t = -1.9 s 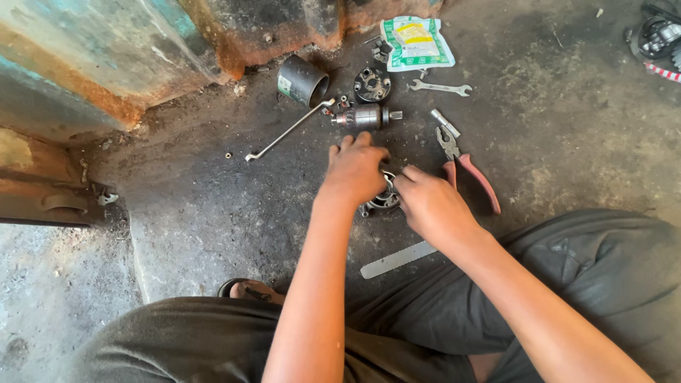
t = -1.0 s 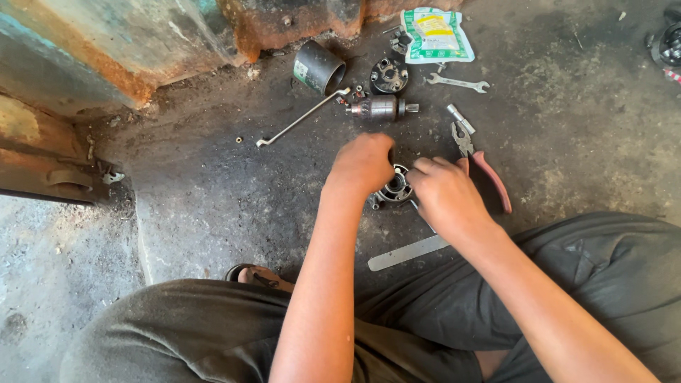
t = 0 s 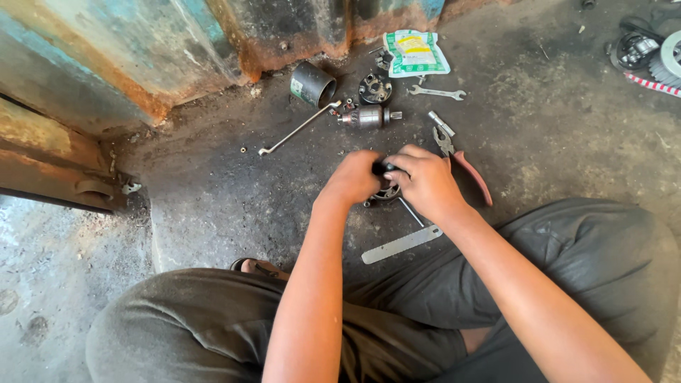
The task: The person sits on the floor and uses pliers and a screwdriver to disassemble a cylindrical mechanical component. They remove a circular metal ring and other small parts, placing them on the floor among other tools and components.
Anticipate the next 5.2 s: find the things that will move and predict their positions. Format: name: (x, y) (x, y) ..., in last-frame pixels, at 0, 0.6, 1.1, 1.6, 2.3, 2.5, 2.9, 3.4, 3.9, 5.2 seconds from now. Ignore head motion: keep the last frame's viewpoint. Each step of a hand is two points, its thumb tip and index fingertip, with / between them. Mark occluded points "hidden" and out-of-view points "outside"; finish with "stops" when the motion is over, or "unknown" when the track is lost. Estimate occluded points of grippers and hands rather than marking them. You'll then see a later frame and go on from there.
red-handled pliers: (453, 156) (453, 156) (441, 149) (470, 134) (440, 161) (403, 199) (403, 194) (413, 171) (461, 142) (446, 139)
green-handled screwdriver: (385, 168) (378, 174) (387, 175) (389, 173) (393, 181) (393, 181) (391, 180) (390, 180) (394, 176) (395, 178)
left hand: (383, 180)/(384, 168) (389, 185)/(383, 169) (391, 183)/(384, 178) (393, 182)/(390, 177) (393, 189)/(391, 180) (394, 189)/(390, 181) (394, 190)/(393, 180) (390, 186)/(389, 172) (393, 186)/(390, 174) (367, 174)/(371, 154)
right hand: (388, 176)/(386, 163) (440, 196)/(476, 160) (442, 183)/(470, 156) (457, 179)/(491, 110) (437, 198)/(449, 135) (418, 220)/(412, 166) (415, 211)/(398, 168) (424, 209)/(413, 147) (447, 182)/(474, 121) (443, 177)/(452, 125)

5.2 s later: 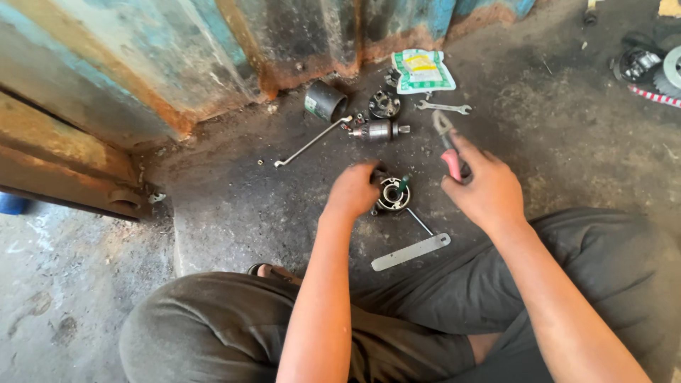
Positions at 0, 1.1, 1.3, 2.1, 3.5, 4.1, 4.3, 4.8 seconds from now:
red-handled pliers: (450, 149) (437, 159) stops
green-handled screwdriver: (402, 186) (414, 198) (416, 200) (409, 203) (436, 198) (421, 178) stops
round metal motor housing: (393, 194) (395, 193) (397, 195) (401, 194) (413, 178) (419, 161) (419, 164) (421, 166)
left hand: (376, 183)/(379, 164) (395, 188)/(372, 165) (403, 192)/(381, 176) (410, 179)/(392, 180) (422, 150)/(398, 164) (422, 134)/(401, 152) (422, 135)/(401, 155) (403, 129)/(398, 149)
right hand: (447, 184)/(455, 136) (413, 197)/(421, 192) (419, 206)/(425, 193) (410, 209)/(419, 214) (435, 166)/(414, 176) (427, 157)/(417, 154) (430, 158)/(420, 157) (432, 160)/(421, 166)

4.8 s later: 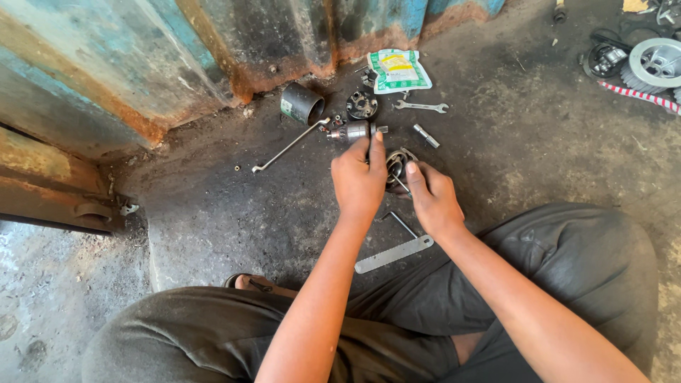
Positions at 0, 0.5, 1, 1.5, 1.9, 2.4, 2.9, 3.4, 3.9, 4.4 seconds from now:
green-handled screwdriver: (403, 186) (399, 190) (402, 198) (406, 198) (406, 188) (410, 188) (408, 190) (409, 190) (411, 186) (407, 169)
round metal motor housing: (399, 171) (386, 173) (380, 182) (378, 182) (376, 177) (379, 179) (380, 180) (380, 178) (381, 175) (379, 168)
left hand: (378, 134)/(374, 154) (366, 136)/(364, 157) (365, 145)/(360, 163) (358, 144)/(357, 164) (353, 142)/(354, 160) (356, 144)/(355, 161) (360, 143)/(362, 164) (360, 140)/(363, 162) (363, 140)/(363, 152) (353, 135)/(361, 145)
right hand: (410, 164)/(400, 170) (402, 169)/(395, 175) (398, 171)/(391, 183) (407, 171)/(396, 186) (400, 185)/(395, 179) (403, 178)/(401, 181) (397, 179)/(398, 180) (397, 177)/(399, 177) (402, 167)/(399, 171) (405, 168)/(399, 160)

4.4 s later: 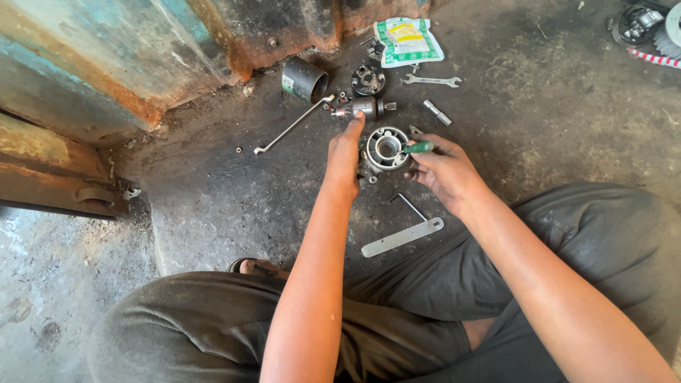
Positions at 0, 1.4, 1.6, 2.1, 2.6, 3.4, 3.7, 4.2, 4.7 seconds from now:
red-handled pliers: (416, 132) (416, 132) (416, 132) (416, 132) (426, 166) (351, 149) (347, 167) (342, 139) (347, 136)
green-handled screwdriver: (416, 149) (412, 157) (400, 157) (390, 160) (383, 151) (371, 149) (371, 150) (370, 148) (372, 158)
round metal motor housing: (386, 149) (378, 163) (369, 166) (372, 177) stops
left hand: (358, 114)/(367, 124) (372, 156)/(365, 152) (357, 167)/(351, 153) (383, 181)/(387, 134) (395, 160)/(387, 154) (383, 154)/(373, 143) (383, 157)/(380, 150) (371, 161)/(365, 161) (383, 165)/(372, 154)
right hand: (414, 148)/(408, 139) (417, 162)/(415, 152) (397, 163)/(400, 150) (433, 193)/(458, 154) (430, 173)/(450, 165) (394, 157)/(385, 101) (401, 168)/(395, 114) (400, 163)/(398, 99) (414, 156)/(431, 101)

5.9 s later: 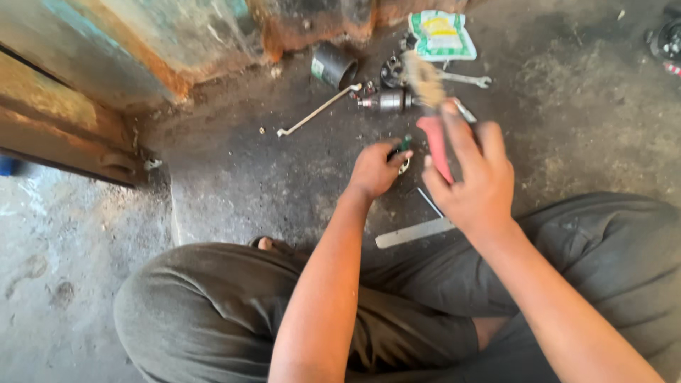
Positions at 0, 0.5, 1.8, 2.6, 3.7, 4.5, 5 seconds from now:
red-handled pliers: (434, 117) (463, 119) (429, 142) (443, 144) (455, 136) stops
green-handled screwdriver: (402, 146) (404, 147) (399, 149) (397, 143) (445, 151) (428, 155) (426, 155)
round metal motor housing: (402, 164) (402, 164) (402, 164) (400, 164) (420, 151) (397, 154) (396, 155)
left hand: (411, 154)/(402, 147) (408, 154)/(400, 142) (404, 158)/(398, 146) (394, 165)/(388, 127) (414, 150)/(410, 128) (396, 150)/(392, 133) (390, 144)/(392, 134)
right hand: (433, 161)/(450, 115) (450, 162)/(485, 105) (436, 183)/(440, 130) (450, 164)/(457, 134) (436, 153)/(441, 160) (425, 162)/(422, 150) (421, 159)/(422, 153)

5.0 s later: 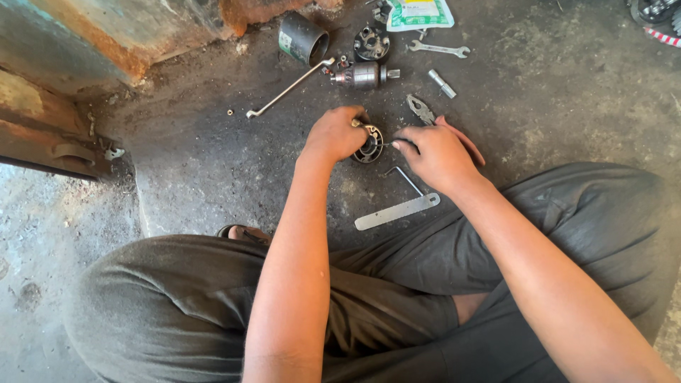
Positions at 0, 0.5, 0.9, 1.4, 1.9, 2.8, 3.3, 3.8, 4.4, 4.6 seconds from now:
green-handled screwdriver: (400, 141) (398, 138) (397, 141) (390, 141) (383, 140) (376, 113) (375, 114) (369, 110) (370, 113) (364, 121)
left hand: (363, 131)/(365, 120) (361, 134)/(365, 119) (362, 134)/(365, 119) (361, 133)/(361, 113) (349, 129)/(346, 111) (318, 49)/(318, 45) (335, 58)/(328, 55) (362, 126)/(367, 112) (375, 127)/(367, 117) (374, 131)/(367, 115)
right hand: (395, 146)/(396, 140) (396, 142)/(396, 135) (396, 145)/(395, 140) (388, 151)/(391, 144) (381, 146)/(388, 136) (371, 118)/(377, 113) (370, 120)/(379, 113) (371, 119)/(381, 112) (385, 101)/(402, 68) (430, 132)/(466, 114)

